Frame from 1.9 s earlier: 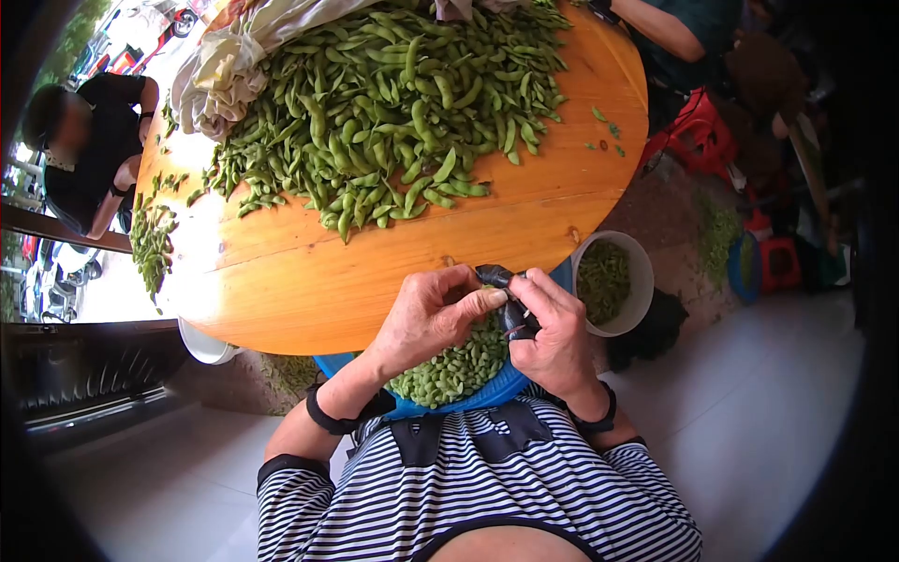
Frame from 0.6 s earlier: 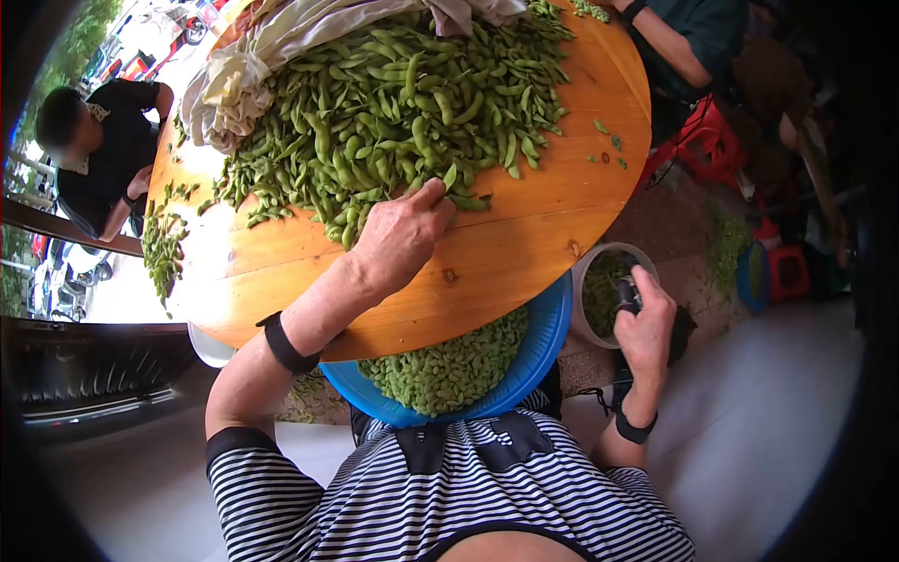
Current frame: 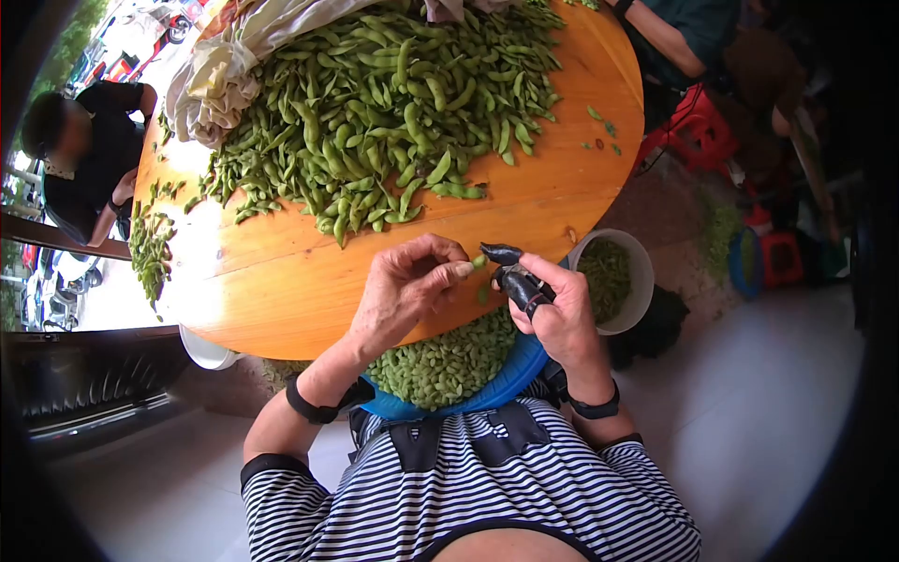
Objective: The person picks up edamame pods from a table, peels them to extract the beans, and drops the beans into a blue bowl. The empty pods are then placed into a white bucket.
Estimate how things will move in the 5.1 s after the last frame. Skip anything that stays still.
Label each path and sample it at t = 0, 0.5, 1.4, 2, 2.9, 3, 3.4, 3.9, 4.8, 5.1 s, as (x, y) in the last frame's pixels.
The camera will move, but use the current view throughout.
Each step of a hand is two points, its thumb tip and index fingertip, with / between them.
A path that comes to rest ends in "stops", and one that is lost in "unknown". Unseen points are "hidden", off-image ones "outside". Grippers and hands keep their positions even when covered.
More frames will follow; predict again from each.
green edamame pod: (476, 263) (493, 278) (495, 287) (493, 284) (499, 285) (500, 283) (499, 281) (501, 282) (489, 274) (488, 275)
left hand: (462, 269)/(461, 268) (484, 284)/(478, 281) (496, 286)/(503, 293) (479, 286)/(487, 286) (492, 299)/(487, 300) (492, 297)/(487, 297) (496, 294)/(485, 301) (496, 297)/(486, 303) (488, 294)/(494, 279) (494, 290)/(498, 298)
right hand: (530, 292)/(501, 272) (528, 307)/(501, 289) (529, 321)/(513, 279) (523, 315)/(512, 280) (544, 304)/(512, 283) (545, 304)/(510, 274) (538, 305)/(501, 281) (541, 307)/(511, 300) (530, 311)/(518, 275) (533, 310)/(511, 282)

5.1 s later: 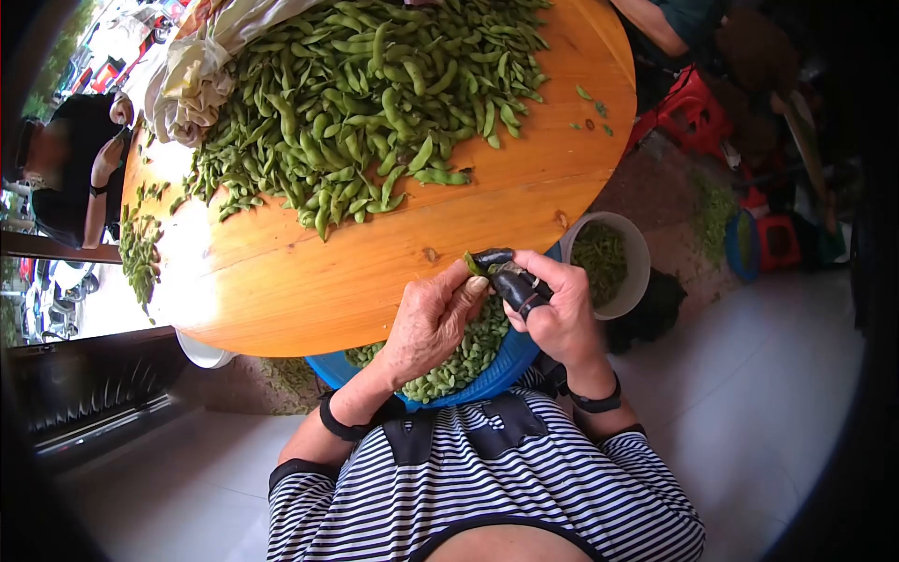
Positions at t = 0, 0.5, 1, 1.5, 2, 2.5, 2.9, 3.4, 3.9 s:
left hand: (481, 279)/(485, 288) (481, 281)/(469, 296) (478, 293)/(467, 299) (476, 301)/(468, 307) (464, 297)/(457, 308) (472, 290)/(469, 290) (466, 277)/(461, 278) (469, 271)/(465, 279) (477, 277)/(462, 290)
right hand: (522, 300)/(498, 271) (520, 288)/(491, 272) (510, 298)/(495, 276) (507, 302)/(490, 287) (495, 289)/(482, 282) (507, 294)/(491, 280) (513, 305)/(493, 282) (526, 291)/(493, 277) (515, 304)/(495, 276)

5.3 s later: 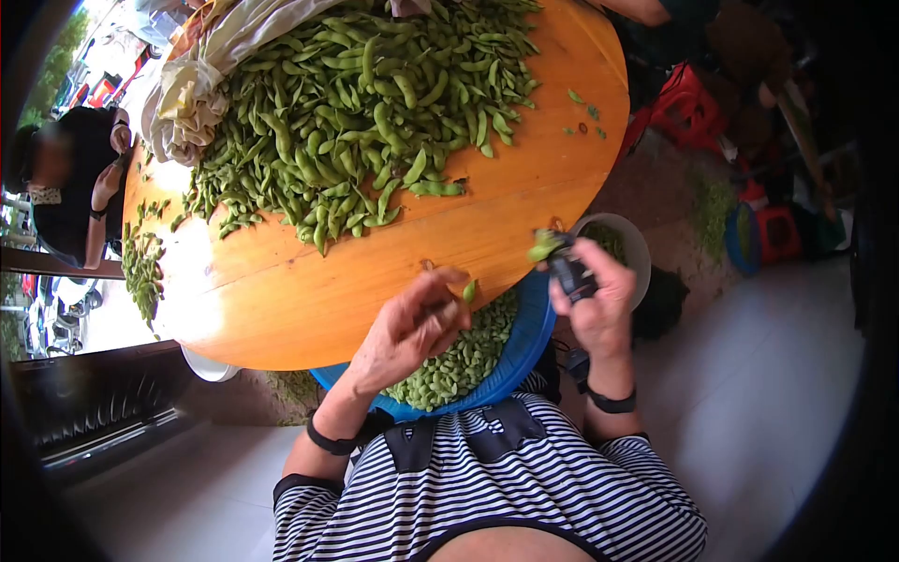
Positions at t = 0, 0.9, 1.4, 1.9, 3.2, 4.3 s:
small green edamame pod: (469, 291) (487, 285) (484, 267) (488, 279) hidden hidden
long green edamame pod: (437, 187) (437, 187) (437, 187) (437, 187) (451, 186) (477, 259)
left hand: (458, 313)/(469, 286) (484, 279)/(483, 290) (477, 272)/(478, 272) (476, 272)/(476, 284) (441, 194)/(441, 181) (463, 265)/(463, 265)
right hand: (573, 288)/(551, 258) (548, 319)/(513, 292) (519, 298)/(495, 277) (523, 307)/(504, 275) (666, 262)/(668, 225) (516, 291)/(484, 258)

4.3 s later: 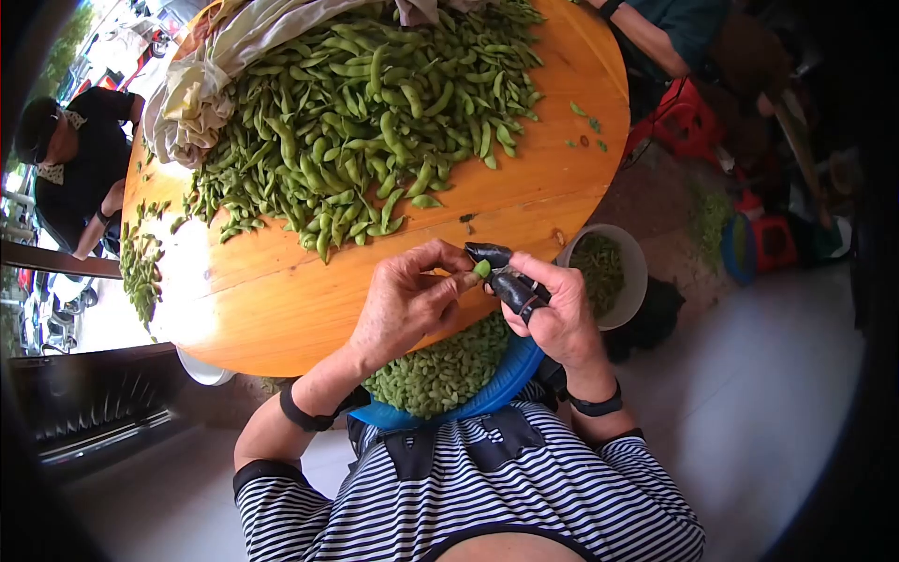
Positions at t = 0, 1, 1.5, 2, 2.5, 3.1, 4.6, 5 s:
long green edamame pod: (480, 270) (472, 292) (476, 296) (474, 290) (510, 286) hidden hidden hidden
green edamame pod: (421, 178) (421, 178) (421, 178) (421, 178) (421, 178) (421, 178) (497, 291) (483, 283)
left hand: (467, 275)/(466, 276) (463, 290)/(466, 303) (459, 290)/(476, 290) (463, 289)/(481, 289) (480, 314)/(503, 297) (473, 330)/(487, 313) (486, 302)/(487, 307) (487, 291)/(486, 295)
right hand: (518, 301)/(488, 269) (512, 312)/(482, 279) (507, 325)/(497, 282) (513, 322)/(500, 281) (549, 315)/(545, 281) (651, 282)/(655, 239) (533, 320)/(510, 292) (526, 315)/(505, 277)

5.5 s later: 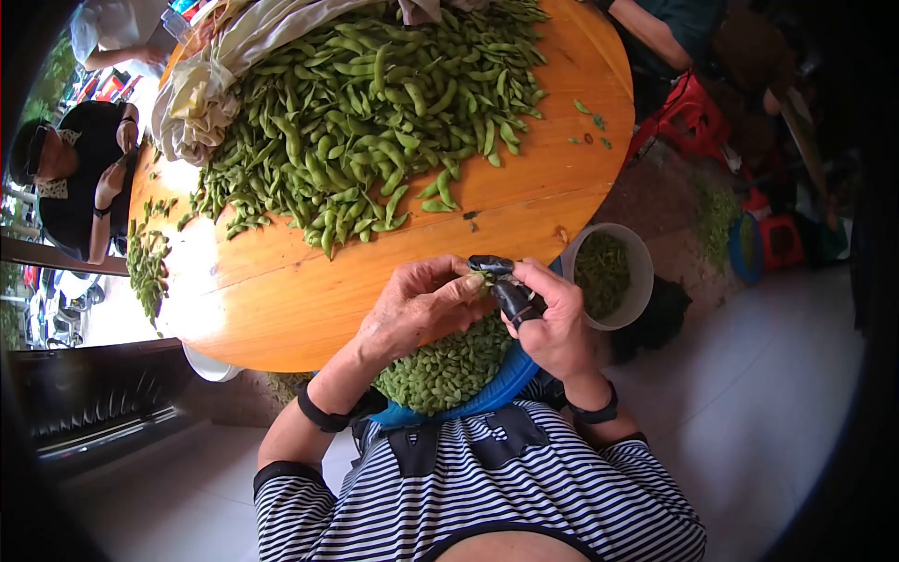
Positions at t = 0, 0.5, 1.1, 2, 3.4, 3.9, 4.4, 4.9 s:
short green edamame pod: (435, 205) (435, 205) (435, 205) (435, 205) (428, 199) (437, 175) (459, 264) (462, 277)
left hand: (474, 273)/(481, 285) (483, 293)/(487, 294) (476, 289)/(474, 293) (476, 285)/(477, 291) (418, 225)/(438, 209) (436, 218)/(445, 204) (452, 283)/(448, 272) (446, 283)/(448, 261)
right hand: (517, 305)/(497, 277) (526, 305)/(512, 278) (530, 308)/(493, 281) (526, 313)/(497, 297) (661, 297)/(661, 263) (574, 292)/(544, 256) (507, 301)/(470, 275) (514, 299)/(479, 286)

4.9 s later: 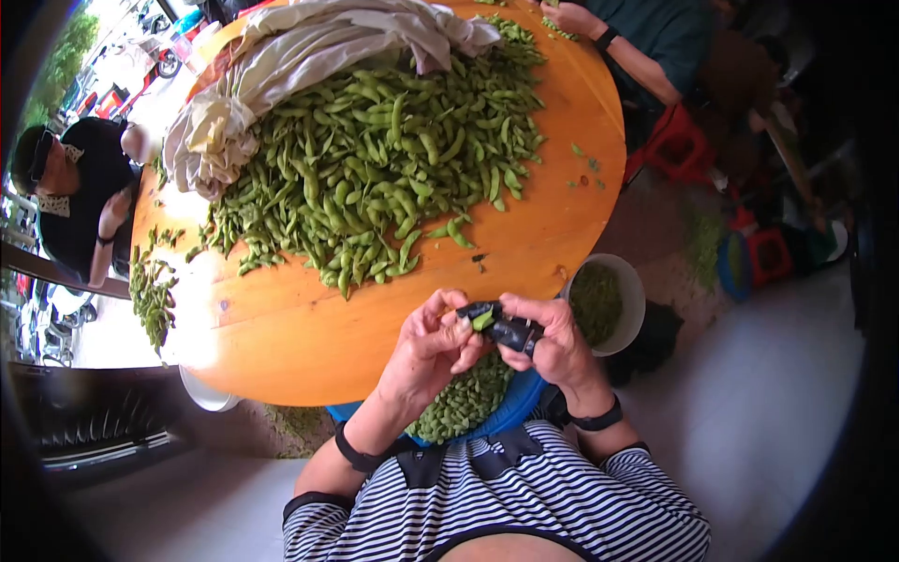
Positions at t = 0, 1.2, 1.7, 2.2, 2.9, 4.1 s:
green edamame pod: (458, 230) (458, 230) (458, 230) (462, 229) (489, 301) (482, 317)
left hand: (465, 324)/(465, 303) (471, 333)/(489, 303) (486, 333)/(504, 310) (440, 260)/(461, 242) (484, 314)/(482, 317) (483, 321)/(483, 330)
right hand: (524, 335)/(492, 324) (504, 352)/(492, 322) (515, 353)/(506, 322) (642, 310)/(640, 273) (530, 325)/(504, 308) (519, 341)/(494, 312)

